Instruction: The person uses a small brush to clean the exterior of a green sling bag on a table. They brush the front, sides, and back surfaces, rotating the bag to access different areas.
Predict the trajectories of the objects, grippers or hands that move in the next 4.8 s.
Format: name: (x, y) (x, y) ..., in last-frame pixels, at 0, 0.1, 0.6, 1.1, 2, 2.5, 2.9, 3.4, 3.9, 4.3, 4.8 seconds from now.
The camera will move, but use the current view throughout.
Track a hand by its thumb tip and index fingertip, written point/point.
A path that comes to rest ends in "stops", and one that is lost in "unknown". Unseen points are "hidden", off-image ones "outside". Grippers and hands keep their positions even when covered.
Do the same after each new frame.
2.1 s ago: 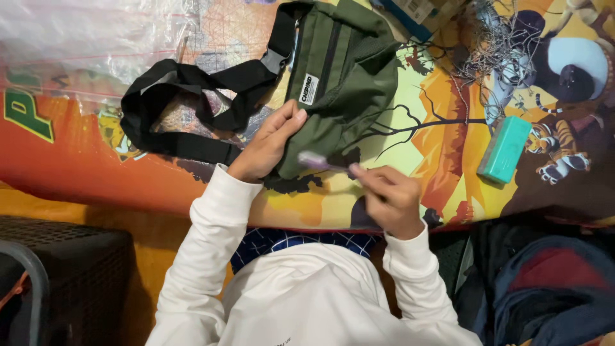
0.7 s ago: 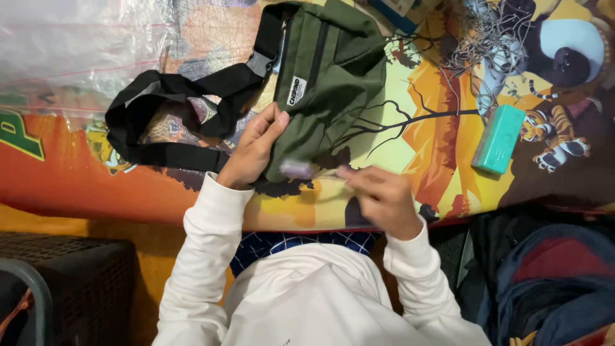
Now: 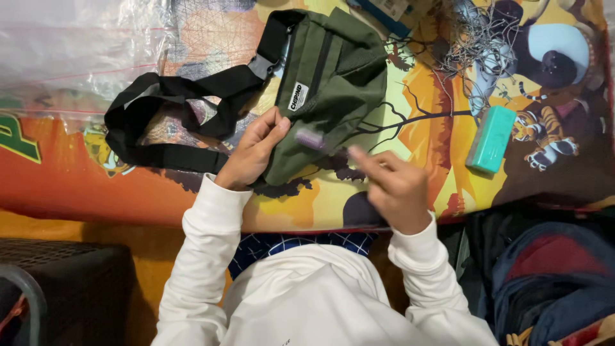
green sling bag with black strap: (327, 91) (327, 91) (322, 88) (324, 88) (322, 90) (322, 90) (322, 90) (323, 90) (300, 95) (302, 99) (300, 100)
purple toothbrush: (341, 152) (362, 135) (353, 137) (353, 131) (370, 140) (331, 163) (383, 122) (395, 115) (328, 87) (315, 120) (364, 132)
left hand: (285, 119)/(283, 135) (286, 119)/(283, 136) (278, 113)/(277, 131) (285, 121)/(283, 134) (288, 124)/(286, 139) (285, 123)/(285, 136) (288, 127)/(285, 140) (300, 141)/(292, 141) (340, 174)/(301, 124) (325, 147)/(313, 136) (297, 121)/(301, 130)
right hand: (371, 167)/(353, 156) (382, 155)/(365, 137) (372, 155)/(359, 140) (373, 145)/(359, 133) (381, 154)/(373, 155) (353, 172)/(339, 170) (394, 141)/(392, 125) (405, 131)/(399, 116) (345, 107)/(341, 79) (340, 114)/(332, 112) (374, 143)/(370, 136)

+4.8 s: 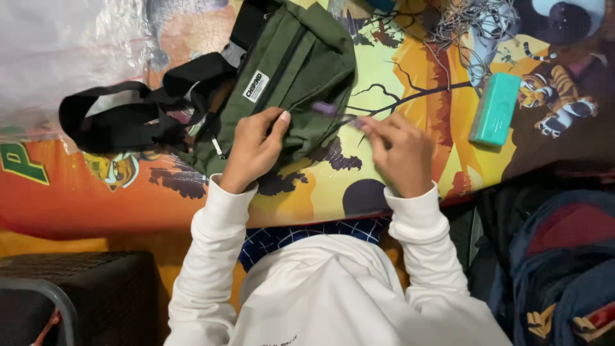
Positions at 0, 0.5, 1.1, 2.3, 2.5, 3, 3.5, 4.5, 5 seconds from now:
purple toothbrush: (353, 119) (374, 96) (363, 95) (357, 104) (329, 158) (333, 152) (338, 140) (360, 110) (337, 141)
left hand: (282, 116)/(289, 124) (298, 154)/(300, 102) (302, 92)/(299, 90) (300, 89)/(302, 90) (301, 88)/(302, 91) (301, 90)/(306, 89) stops
right hand: (364, 129)/(359, 122) (385, 105)/(382, 98) (375, 99)/(371, 101) (371, 111)/(369, 108) (343, 154)/(338, 149) (348, 148)/(344, 143) (355, 136)/(350, 133) (371, 110)/(376, 120) (351, 137)/(347, 132)

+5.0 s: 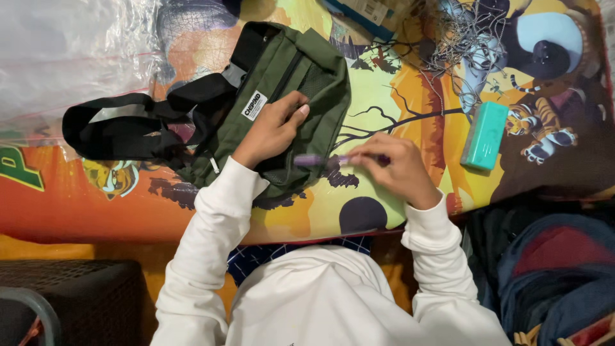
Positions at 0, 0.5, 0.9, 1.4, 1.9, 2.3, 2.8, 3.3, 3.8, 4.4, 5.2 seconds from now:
green sling bag with black strap: (281, 111) (282, 111) (280, 112) (283, 112) (282, 119) (281, 121) (279, 123) (274, 131) (274, 125) (265, 132) (273, 122)
purple toothbrush: (338, 161) (360, 128) (361, 126) (355, 150) (335, 161) (330, 154) (370, 136) (310, 142) (322, 128) (277, 207) (305, 183)
left hand: (304, 110)/(310, 108) (304, 111)/(311, 109) (304, 111)/(313, 110) (304, 113)/(315, 116) (305, 122)/(308, 131) (303, 119)/(305, 132) (301, 118)/(304, 131) (289, 204)/(254, 173) (256, 189)/(243, 187) (237, 203)/(234, 191) (261, 172)/(263, 164)
right hand: (352, 157)/(348, 152) (373, 134)/(372, 131) (377, 134)/(373, 130) (366, 151)/(363, 150) (349, 162)/(345, 161) (345, 158)/(343, 152) (384, 145)/(384, 138) (331, 139)/(326, 135) (328, 135)/(330, 133) (288, 196)/(278, 181) (318, 188)/(307, 176)

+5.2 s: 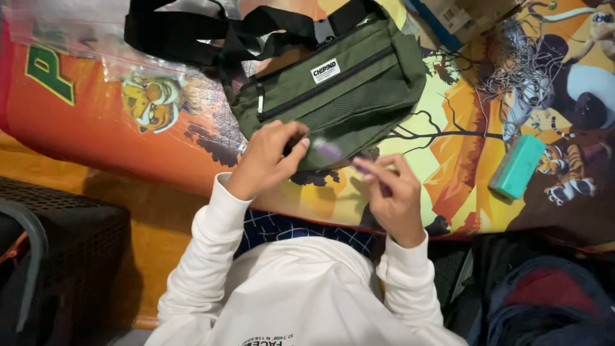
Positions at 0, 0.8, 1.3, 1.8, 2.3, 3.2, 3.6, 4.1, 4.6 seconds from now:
green sling bag with black strap: (332, 96) (330, 100) (316, 94) (307, 89) stops
purple toothbrush: (353, 163) (424, 137) (392, 153) (398, 142) (392, 136) (396, 141) (436, 127) (384, 151) (354, 155)
left hand: (306, 144)/(308, 137) (317, 147)/(304, 150) (366, 139)/(355, 130) (347, 104)/(335, 96) (357, 112)/(344, 99) (344, 99)/(343, 100) (340, 97)/(342, 100) stops
right hand: (365, 171)/(356, 157) (436, 154)/(436, 140) (407, 168)/(405, 156) (412, 157)/(412, 145) (405, 154)/(405, 142) (412, 162)/(406, 143) (438, 157)/(443, 135) (400, 172)/(389, 155) (377, 177)/(362, 161)

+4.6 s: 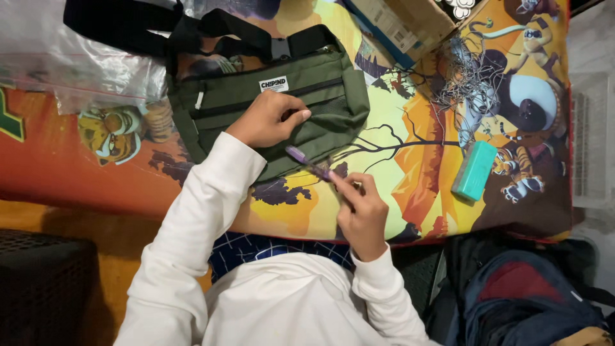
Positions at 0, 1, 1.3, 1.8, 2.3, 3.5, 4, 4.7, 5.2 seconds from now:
green sling bag with black strap: (273, 111) (273, 112) (298, 140) (275, 121) (259, 126) (341, 120) (332, 106) (326, 104) (323, 103)
purple toothbrush: (322, 171) (393, 163) (407, 139) (362, 161) (288, 188) (397, 187) (361, 190) (379, 188) (357, 193)
left hand: (303, 115)/(305, 119) (309, 123)/(306, 127) (319, 136)/(325, 151) (273, 78)/(295, 100) (242, 126)/(262, 115) (359, 194)/(355, 168) (338, 155)/(336, 146) (329, 156)/(329, 150) (329, 155)/(331, 152)
right hand: (346, 190)/(330, 176) (388, 176)/(408, 156) (388, 156)/(405, 128) (358, 170)/(358, 152) (311, 189)/(301, 164) (362, 190)/(367, 184) (371, 203)/(365, 202) (386, 199)/(386, 191) (366, 208)/(363, 195)

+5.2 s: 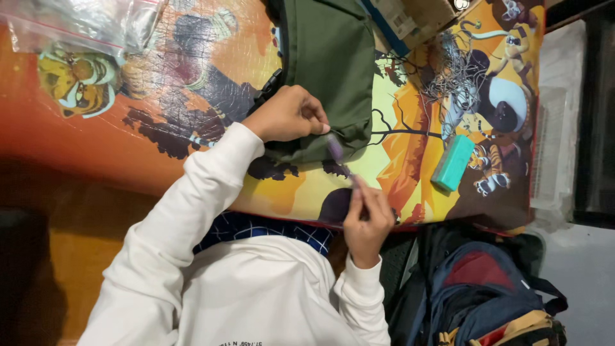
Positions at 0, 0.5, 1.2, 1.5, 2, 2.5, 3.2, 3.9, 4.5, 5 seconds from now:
green sling bag with black strap: (323, 77) (328, 78) (327, 81) (327, 83) (331, 92) (332, 88) (335, 85) (334, 75) (340, 73) (333, 75)
purple toothbrush: (350, 173) (327, 177) (337, 179) (358, 173) (348, 176) (327, 187) (369, 178) (383, 134) (351, 131) (329, 141)
left hand: (324, 132)/(326, 130) (327, 132)/(330, 130) (323, 137)/(324, 134) (323, 137)/(326, 136) (311, 148)/(303, 115) (287, 155)/(281, 147) (285, 147)/(287, 136) (322, 143)/(320, 141) (313, 155)/(317, 139) (312, 160)/(308, 139)
right hand: (357, 188)/(356, 175) (338, 194)/(335, 183) (349, 195)/(343, 186) (369, 192)/(366, 183) (358, 193)/(355, 185) (343, 205)/(339, 198) (379, 190)/(379, 185) (366, 146)/(375, 137) (363, 151)/(364, 134) (339, 160)/(345, 142)

